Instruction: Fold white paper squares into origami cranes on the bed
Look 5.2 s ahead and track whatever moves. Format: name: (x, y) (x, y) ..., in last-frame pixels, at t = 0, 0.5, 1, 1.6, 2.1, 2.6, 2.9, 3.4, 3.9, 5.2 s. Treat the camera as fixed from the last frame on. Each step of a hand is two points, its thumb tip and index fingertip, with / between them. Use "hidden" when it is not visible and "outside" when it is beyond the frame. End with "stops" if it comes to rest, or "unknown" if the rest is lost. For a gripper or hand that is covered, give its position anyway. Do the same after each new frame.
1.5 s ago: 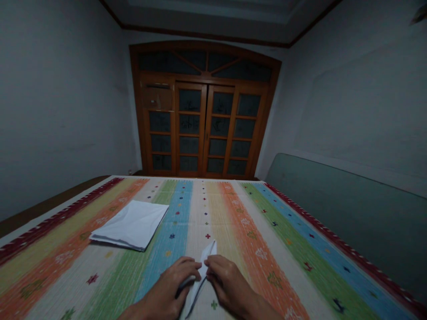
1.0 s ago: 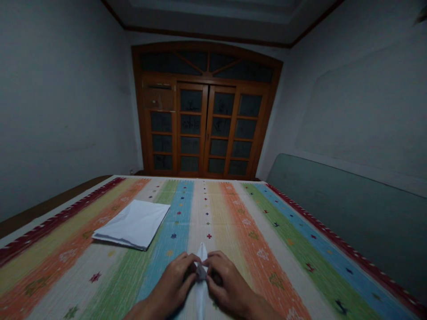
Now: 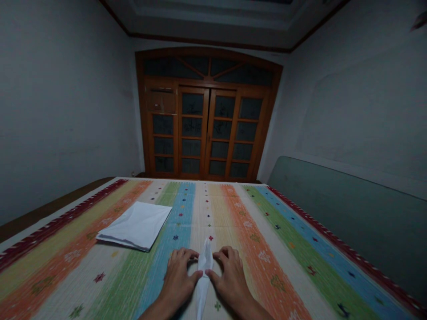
white origami crane: (204, 271) (205, 273) (210, 280) (206, 260) (203, 267) (202, 270) (207, 270) (207, 280) (207, 283) (201, 274)
left hand: (198, 272)/(200, 261) (199, 266)/(205, 269) (197, 277)/(206, 280) (207, 269)/(200, 256) (198, 276)/(201, 264) (199, 279)/(198, 282) (208, 282)/(205, 285) (202, 281)/(202, 265) (202, 282)/(199, 290) (194, 278)/(200, 285)
right hand: (212, 272)/(211, 259) (211, 266)/(209, 270) (217, 277)/(210, 278) (207, 270)/(211, 253) (211, 274)/(206, 269) (209, 277)/(209, 284) (213, 274)/(209, 279) (210, 281)/(202, 284) (210, 283)/(203, 286) (207, 279)/(200, 274)

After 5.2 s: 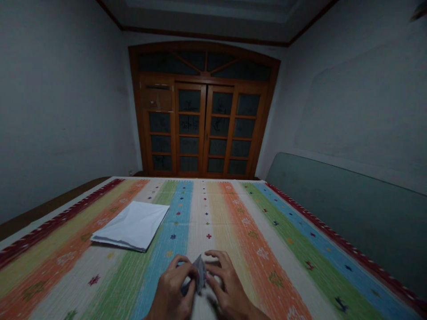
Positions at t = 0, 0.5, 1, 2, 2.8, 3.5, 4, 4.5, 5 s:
left hand: (191, 277)/(198, 284) (196, 279)/(203, 279) (201, 283)/(203, 274) (201, 286)/(205, 283) (200, 286)/(202, 284) (205, 277)/(200, 278) (203, 285)/(205, 282) (203, 286)/(202, 286) (207, 283)/(201, 270)
right hand: (205, 278)/(198, 273) (204, 282)/(204, 258) (212, 274)/(209, 257) (216, 280)/(213, 269) (219, 277)/(209, 276) (213, 274)/(207, 276) (214, 272)/(211, 274) (209, 274)/(211, 275) (201, 283)/(205, 268)

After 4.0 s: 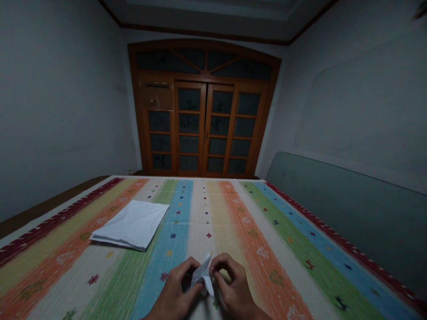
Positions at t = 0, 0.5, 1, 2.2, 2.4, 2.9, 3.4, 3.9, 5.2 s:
white origami crane: (203, 275) (203, 277) (200, 271) (199, 275) (200, 273) (201, 274) (202, 280) (210, 261) (253, 226)
left hand: (203, 284)/(205, 282) (203, 285)/(202, 285) (207, 283)/(201, 269) (187, 275)/(189, 279) (193, 271)/(194, 277) (192, 272)/(194, 274) (192, 278)/(195, 282) (189, 263)/(193, 260) (140, 239)/(146, 233)
right hand: (214, 271)/(212, 273) (209, 273)/(211, 274) (201, 283)/(205, 267) (203, 282)/(204, 269) (204, 280)/(205, 267) (204, 283)/(204, 267) (199, 293)/(200, 273) (210, 261)/(210, 268) (256, 226)/(265, 212)

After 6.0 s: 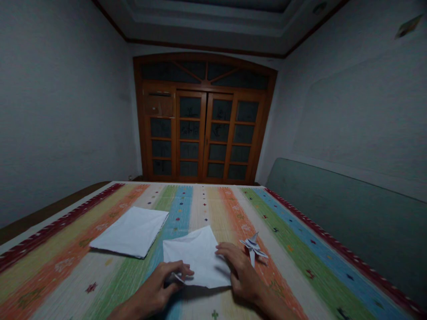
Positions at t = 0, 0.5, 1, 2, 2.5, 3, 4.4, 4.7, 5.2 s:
white paper square: (197, 258) (196, 269) (196, 268) (198, 258) (198, 264) (198, 265) (197, 267) (201, 273) (202, 273)
left hand: (179, 285)/(186, 276) (172, 313)/(178, 309) (176, 299)/(191, 276) (177, 256)/(176, 264) (169, 274)/(182, 266) (192, 295)/(204, 268) (179, 280)/(184, 279) (183, 276)/(188, 275) (186, 272)/(196, 260)
right hand: (233, 275)/(215, 256) (214, 307)/(202, 272) outside/(202, 270) (220, 263)/(216, 259) (224, 265)/(220, 266) (207, 291)/(205, 261) (210, 301)/(202, 284) (206, 313)/(200, 297) (204, 316)/(193, 299)

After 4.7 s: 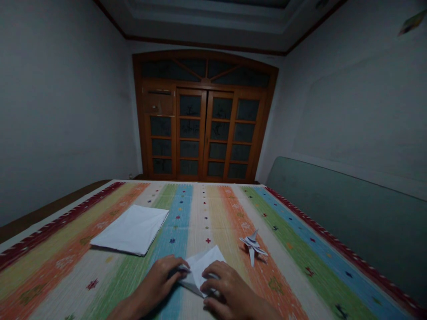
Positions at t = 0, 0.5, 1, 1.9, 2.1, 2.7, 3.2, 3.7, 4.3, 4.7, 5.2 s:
white paper square: (201, 270) (202, 271) (202, 271) (202, 270) (203, 269) (204, 279) (201, 272) (198, 267) (216, 283) (201, 272) (197, 280)
left hand: (183, 273)/(188, 272) (186, 270)/(196, 257) (188, 287)/(199, 261) (187, 280)/(193, 254) (186, 277)/(194, 252) (197, 311)/(203, 279) (190, 293)/(197, 280) (178, 274)/(194, 270) (185, 274)/(197, 267) (187, 267)/(192, 245) (183, 278)/(200, 258)
right hand: (206, 310)/(200, 293) (203, 313)/(193, 296) (204, 313)/(191, 292) (217, 267)/(214, 247) (219, 264)/(214, 246) (219, 263)/(211, 267) (218, 266)/(215, 273) (211, 307)/(204, 273) (214, 292)/(212, 276) (214, 266)/(205, 256) (209, 291)/(198, 264)

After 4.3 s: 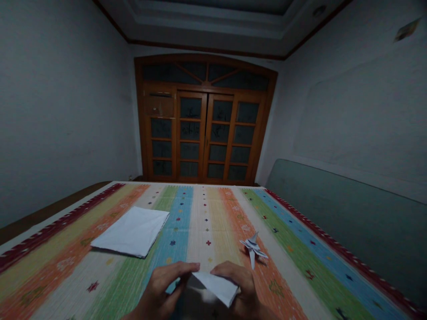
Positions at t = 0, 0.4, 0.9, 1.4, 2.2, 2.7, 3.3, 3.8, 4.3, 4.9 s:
white paper square: (217, 285) (201, 274) (198, 283) (198, 287) (204, 279) (200, 274) (199, 283) (200, 292) (203, 293) (202, 282)
left hand: (186, 276)/(198, 269) (187, 269)/(193, 247) (184, 280)/(201, 260) (195, 305)/(202, 264) (191, 293)/(206, 277) (191, 288)/(205, 279) (187, 273)/(199, 260) (180, 297)/(201, 266) (188, 292)/(204, 268) (199, 286)/(208, 257)
right hand: (215, 294)/(212, 278) (215, 268)/(205, 258) (210, 294)/(198, 266) outside/(199, 270) (208, 305)/(204, 263) (208, 291)/(200, 274) (212, 278)/(216, 246) (214, 288)/(200, 270) (212, 281)/(203, 284) (205, 290)/(197, 283)

